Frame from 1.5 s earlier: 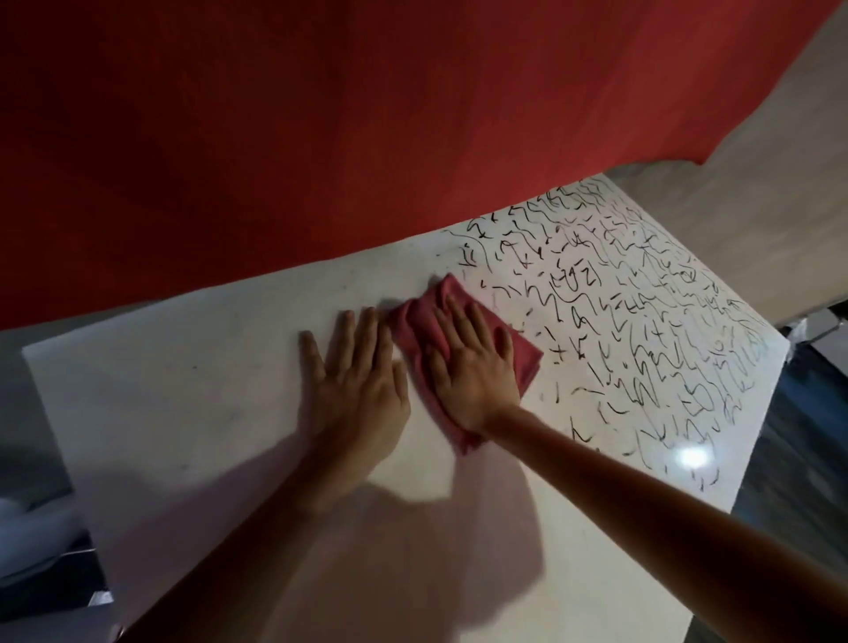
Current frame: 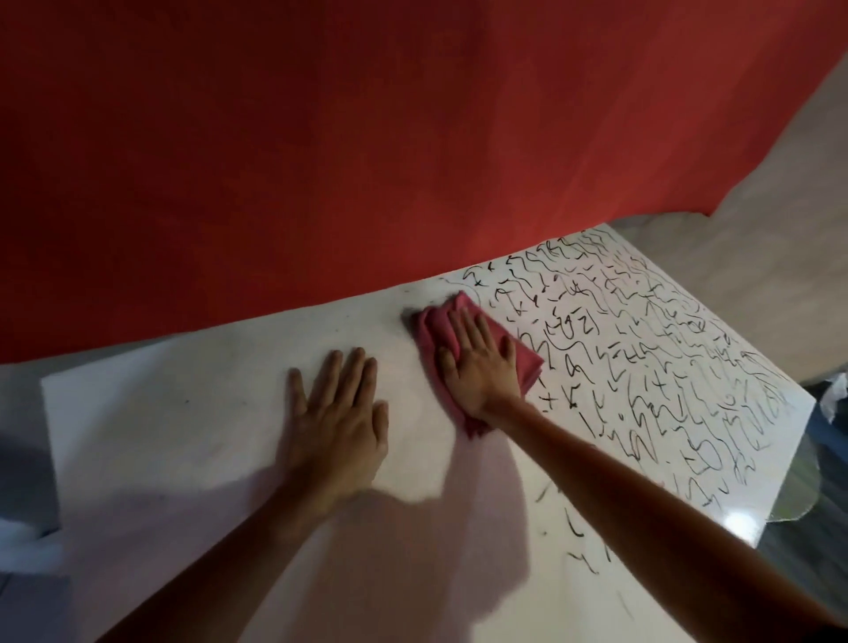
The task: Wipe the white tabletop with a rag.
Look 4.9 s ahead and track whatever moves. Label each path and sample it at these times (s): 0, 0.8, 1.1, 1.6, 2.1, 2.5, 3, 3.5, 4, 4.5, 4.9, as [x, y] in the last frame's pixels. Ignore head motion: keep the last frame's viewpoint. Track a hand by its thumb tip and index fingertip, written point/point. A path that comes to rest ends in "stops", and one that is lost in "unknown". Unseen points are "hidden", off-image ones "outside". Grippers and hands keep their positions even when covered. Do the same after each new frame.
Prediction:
red cleaning rag: [474, 358] [476, 404] [477, 326] [462, 361] [428, 359] [479, 303] [469, 327] [490, 445] [505, 372] [530, 474] [562, 556]
left hand: [376, 403]/[357, 369] [375, 405]/[357, 374] [375, 408]/[357, 384] [377, 404]/[360, 376] [374, 410]/[352, 381] [376, 405]/[357, 377] [377, 407]/[357, 377] [378, 409]/[356, 382] [385, 401]/[368, 356] stops
right hand: [442, 342]/[452, 309] [445, 400]/[446, 347] [448, 312]/[464, 283] [434, 352]/[434, 310] [392, 349]/[396, 307] [446, 282]/[462, 259] [437, 309]/[454, 278] [456, 428]/[457, 375] [472, 353]/[493, 320] [499, 457]/[507, 393] [528, 538]/[535, 465]

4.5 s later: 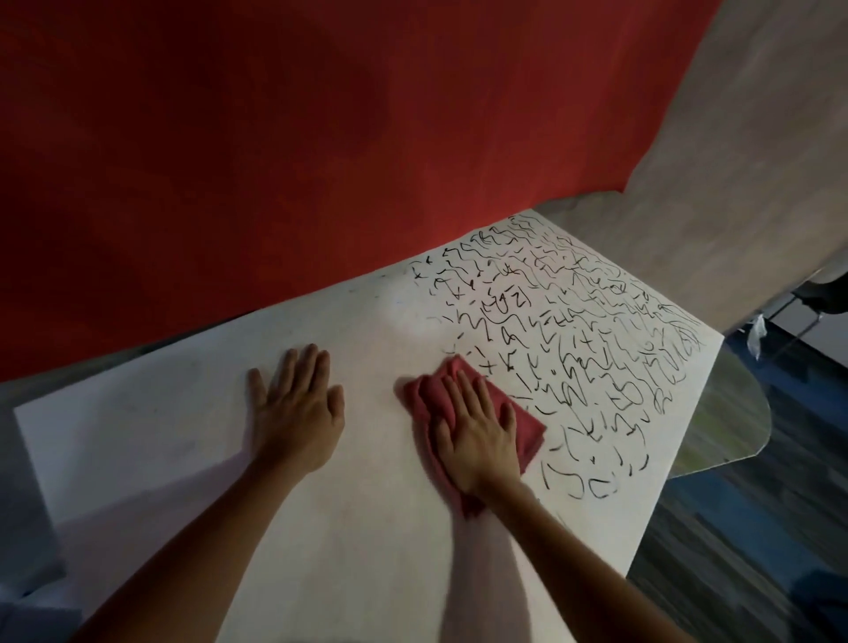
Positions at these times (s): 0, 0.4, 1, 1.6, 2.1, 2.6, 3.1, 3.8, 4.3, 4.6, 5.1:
red cleaning rag: [472, 428] [504, 490] [530, 464] [599, 439] [433, 612] [433, 594] [378, 628] [299, 615] outside [528, 512] outside
left hand: [336, 388]/[321, 344] [331, 385]/[319, 348] [332, 386]/[318, 350] [330, 386]/[318, 351] [336, 393]/[328, 355] [486, 575]/[445, 488] [428, 603]/[398, 512] [354, 580]/[308, 504] [479, 595]/[461, 519] [209, 571]/[190, 509] [210, 574]/[202, 511]
right hand: [440, 416]/[447, 365] [471, 477]/[477, 422] [497, 439]/[516, 404] [569, 415]/[591, 390] [379, 617]/[394, 530] [568, 541]/[583, 492] [564, 534]/[582, 489] [567, 542]/[574, 498] [524, 614]/[508, 553] [501, 497]/[519, 450] outside

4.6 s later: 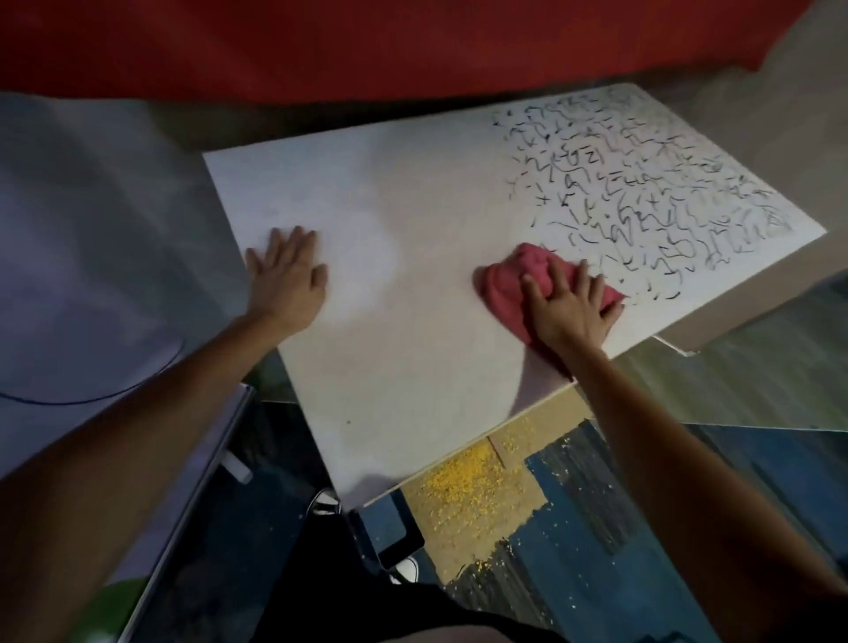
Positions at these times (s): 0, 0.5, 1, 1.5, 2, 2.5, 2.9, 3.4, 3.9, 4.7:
red cleaning rag: [550, 298] [393, 425] [373, 420] [417, 405] [431, 381] [484, 362] [594, 315] [590, 277] [550, 248] [527, 230]
left hand: [315, 263]/[306, 227] [315, 262]/[313, 231] [327, 266]/[318, 232] [346, 279]/[340, 247] [354, 284]/[349, 243] [439, 282]/[430, 254] [490, 262]/[469, 228] [486, 260]/[465, 225] [497, 255]/[466, 224] [487, 257]/[463, 238]
right hand: [528, 274]/[554, 256] [372, 425]/[371, 360] [333, 405]/[352, 351] [377, 379]/[442, 340] [398, 349]/[445, 316] [458, 337]/[483, 299] [576, 285]/[597, 263] [569, 258]/[581, 230] [530, 228]/[532, 204] [508, 212]/[513, 187]

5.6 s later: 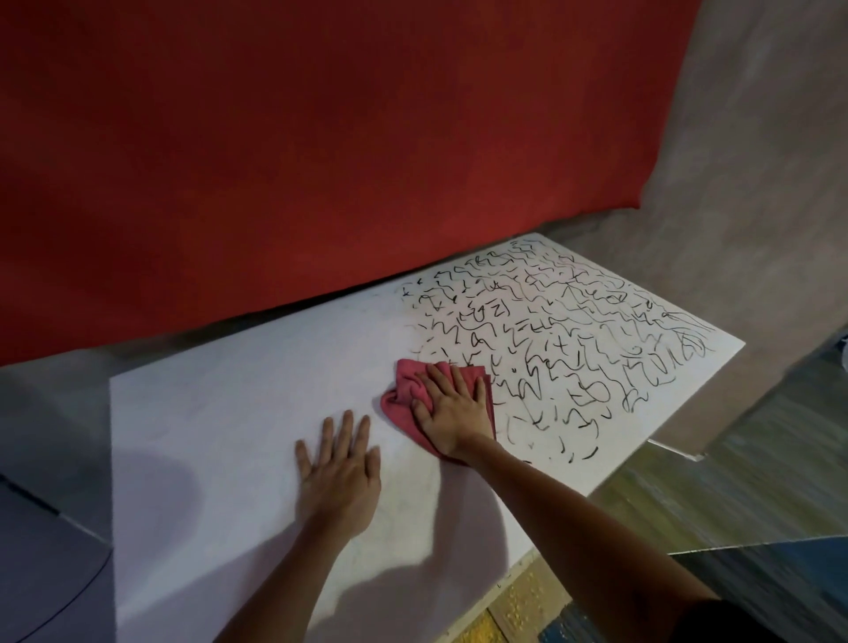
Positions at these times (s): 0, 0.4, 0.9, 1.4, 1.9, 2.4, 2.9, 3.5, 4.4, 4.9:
red cleaning rag: [440, 406] [452, 474] [442, 404] [453, 518] [422, 416] [383, 498] [356, 535] [460, 466] [474, 407] [421, 399]
left hand: [374, 451]/[363, 410] [374, 452]/[363, 407] [373, 452]/[363, 406] [438, 449]/[425, 411] [470, 401]/[446, 367] [436, 486]/[414, 456] [415, 504]/[387, 460] [508, 438]/[468, 406] [510, 388]/[478, 364] [457, 380]/[428, 356]
right hand: [414, 395]/[420, 365] [419, 468]/[423, 434] [416, 394]/[426, 363] [533, 435]/[533, 416] [574, 452]/[618, 435] [573, 444]/[617, 426] [565, 451]/[611, 426] [600, 416]/[627, 401] [571, 402]/[590, 381] [569, 406]/[583, 381]

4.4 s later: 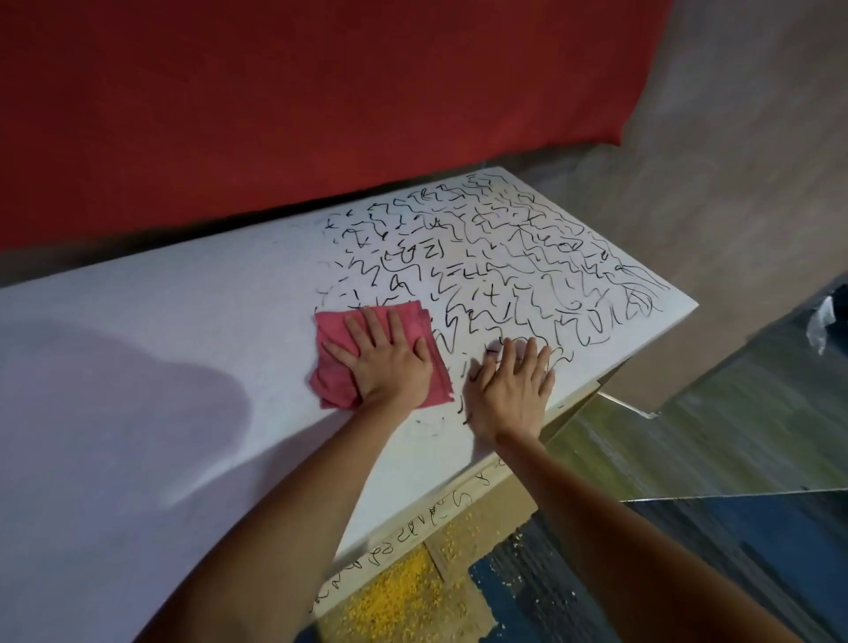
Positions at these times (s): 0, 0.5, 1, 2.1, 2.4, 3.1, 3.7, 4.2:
red cleaning rag: [379, 357] [320, 345] [313, 390] [314, 275] [311, 326] [241, 382] [224, 382] [320, 436]
left hand: [419, 338]/[390, 309] [362, 326]/[335, 297] [368, 381]/[350, 349] [355, 265]/[336, 238] [352, 311]/[330, 279] [283, 352]/[241, 328] [270, 352]/[235, 323] [372, 424]/[359, 374]
right hand: [483, 357]/[512, 336] [480, 361]/[504, 335] [480, 362]/[502, 335] [478, 361]/[503, 332] [480, 360]/[502, 333] [475, 358]/[496, 338] stops

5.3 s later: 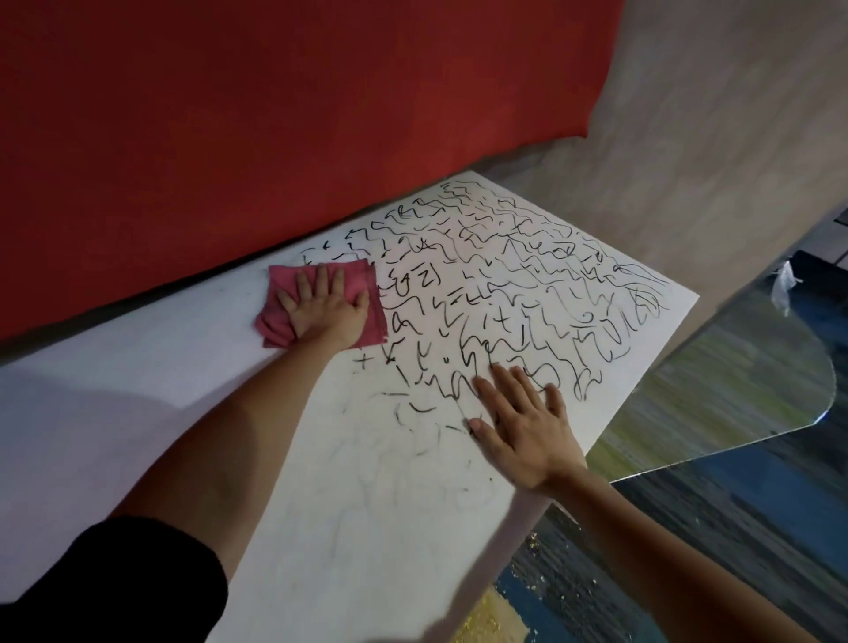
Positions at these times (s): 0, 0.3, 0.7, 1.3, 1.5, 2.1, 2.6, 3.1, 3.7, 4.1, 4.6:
red cleaning rag: [322, 306] [351, 426] [343, 407] [340, 420] [339, 361] [343, 366] [371, 511] [432, 478] [407, 387] [454, 493] [415, 393]
left hand: [362, 290]/[336, 265] [409, 405]/[378, 366] [403, 385]/[370, 340] [403, 420]/[379, 360] [391, 349]/[365, 309] [401, 355]/[371, 313] [440, 494]/[399, 450] [476, 446]/[453, 402] [303, 403]/[279, 367] stops
right hand: [476, 421]/[474, 366] [476, 421]/[474, 368] [477, 423]/[475, 368] [473, 421]/[475, 366] [472, 422]/[474, 367] [476, 420]/[474, 367] [472, 416]/[475, 370] [508, 393]/[501, 364] [371, 383]/[366, 344] [418, 492]/[411, 424] [383, 387]/[387, 349]

